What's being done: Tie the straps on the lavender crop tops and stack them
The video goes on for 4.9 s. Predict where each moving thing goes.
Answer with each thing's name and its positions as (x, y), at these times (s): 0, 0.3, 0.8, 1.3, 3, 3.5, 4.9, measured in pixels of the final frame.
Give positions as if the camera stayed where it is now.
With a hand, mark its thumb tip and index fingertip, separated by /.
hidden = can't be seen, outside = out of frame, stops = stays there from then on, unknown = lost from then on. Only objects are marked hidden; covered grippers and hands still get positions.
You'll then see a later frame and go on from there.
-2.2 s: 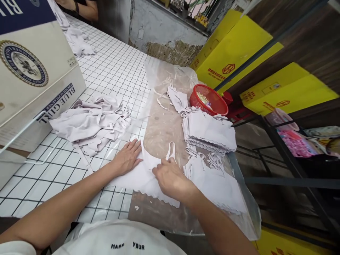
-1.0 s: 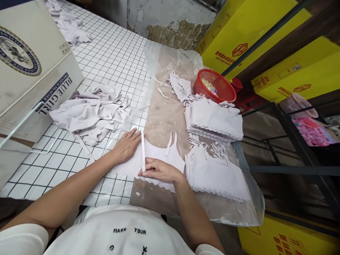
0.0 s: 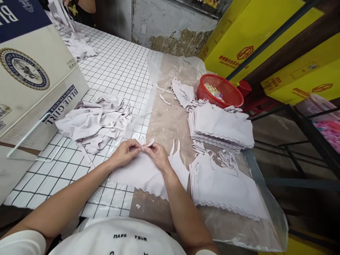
lavender crop top: (146, 174) (146, 173) (146, 175) (146, 177) outside (289, 224) (257, 209)
left hand: (141, 147)/(142, 151) (142, 157)/(142, 152) (141, 159)/(141, 158) (141, 158)/(139, 159) (195, 122)/(188, 118) (230, 202)/(212, 191) (199, 181)/(202, 167)
right hand: (143, 147)/(142, 146) (146, 147)/(146, 149) (144, 156)/(144, 158) (142, 157)/(143, 159) (277, 143)/(279, 146) (263, 189)/(273, 200) unknown

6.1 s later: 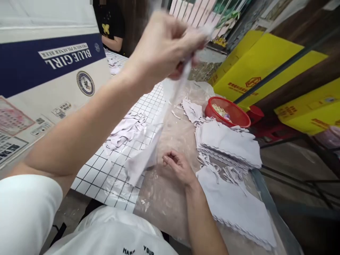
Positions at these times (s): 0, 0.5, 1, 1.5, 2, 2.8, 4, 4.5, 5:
lavender crop top: (151, 145) (139, 163) (141, 159) (162, 178) (162, 165) (161, 161) (187, 167) (183, 170) (163, 150)
left hand: (214, 31)/(204, 54) (123, 176)/(126, 167) (137, 163)/(136, 168) (146, 165)/(146, 167) (155, 156)/(153, 167) (135, 149)/(135, 151) (164, 140)/(160, 138) (177, 145)/(182, 146) (153, 129)/(158, 128)
right hand: (162, 154)/(163, 158) (152, 174)/(154, 172) (141, 174)/(142, 168) (182, 160)/(169, 159) (182, 158)/(181, 158) (202, 163)/(197, 166) (207, 145)/(202, 147) (202, 155)/(198, 152) (213, 163)/(209, 160)

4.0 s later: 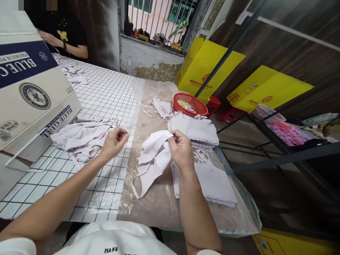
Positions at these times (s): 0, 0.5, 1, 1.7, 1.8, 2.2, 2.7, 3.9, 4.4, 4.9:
lavender crop top: (154, 157) (154, 161) (134, 148) (135, 149) (134, 150) (133, 148) (138, 141) (128, 172) (124, 162) (119, 162)
left hand: (134, 139)/(131, 138) (145, 140)/(149, 140) (120, 130)/(126, 128) (118, 131)/(124, 129) (122, 130)/(128, 128) (121, 128)/(126, 126) (126, 128)/(130, 125) (116, 160)/(116, 156) (113, 186)/(113, 192) (117, 181)/(116, 182)
right hand: (166, 134)/(163, 137) (167, 144)/(164, 142) (179, 149)/(176, 147) (151, 127)/(148, 126) (141, 133)/(140, 127) (151, 131)/(150, 127) (155, 125)/(151, 123) (147, 156)/(144, 157) (152, 147)/(150, 148) (143, 145)/(139, 146)

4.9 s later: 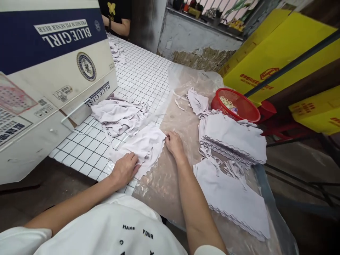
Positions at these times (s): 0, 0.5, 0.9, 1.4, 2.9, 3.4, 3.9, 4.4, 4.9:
lavender crop top: (142, 147) (147, 164) (146, 164) (135, 163) (183, 129) (156, 158) (150, 175) stops
left hand: (138, 164)/(137, 164) (113, 182)/(113, 186) (123, 169)/(115, 175) (104, 162)/(100, 162) (149, 96)/(150, 102) (130, 141)/(128, 142) (126, 161)/(129, 153) (175, 171)/(181, 164) (173, 171)/(179, 165)
right hand: (168, 138)/(164, 138) (187, 178)/(188, 176) (179, 178)/(181, 178) (171, 173)/(172, 175) unknown

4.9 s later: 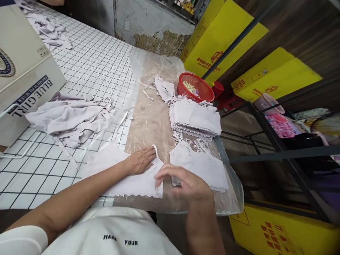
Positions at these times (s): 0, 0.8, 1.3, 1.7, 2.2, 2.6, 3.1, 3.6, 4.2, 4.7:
left hand: (152, 164)/(157, 155) (152, 163)/(158, 156) (150, 163)/(157, 155) (149, 161)/(157, 154) (152, 162)/(158, 154) (151, 162)/(157, 154) (152, 162)/(157, 154) (143, 165)/(142, 162) (142, 162)/(140, 161) (142, 161)/(142, 163)
right hand: (165, 190)/(156, 179) (154, 152)/(160, 155) (155, 173)/(159, 177) (151, 149)/(154, 153) (155, 172)/(157, 169) (161, 188)/(160, 183) (166, 182)/(163, 185) (150, 154)/(150, 154) (144, 160)/(146, 161) (144, 160)/(143, 161)

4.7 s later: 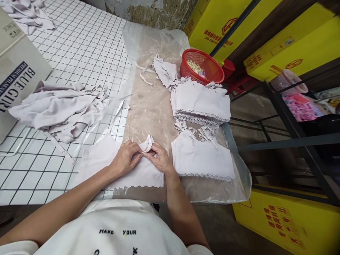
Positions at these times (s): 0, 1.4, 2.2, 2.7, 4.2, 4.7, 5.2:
left hand: (141, 153)/(141, 156) (141, 156)/(141, 157) (142, 158)/(143, 159) (142, 159)/(141, 160) (142, 155)/(140, 159) (145, 157)/(142, 159) (144, 146)/(147, 146)
right hand: (143, 152)/(143, 153) (147, 154)/(148, 156) (148, 156)/(148, 159) (147, 157)/(147, 160) (142, 153)/(143, 155) (156, 131)/(159, 126) (144, 164)/(141, 166)

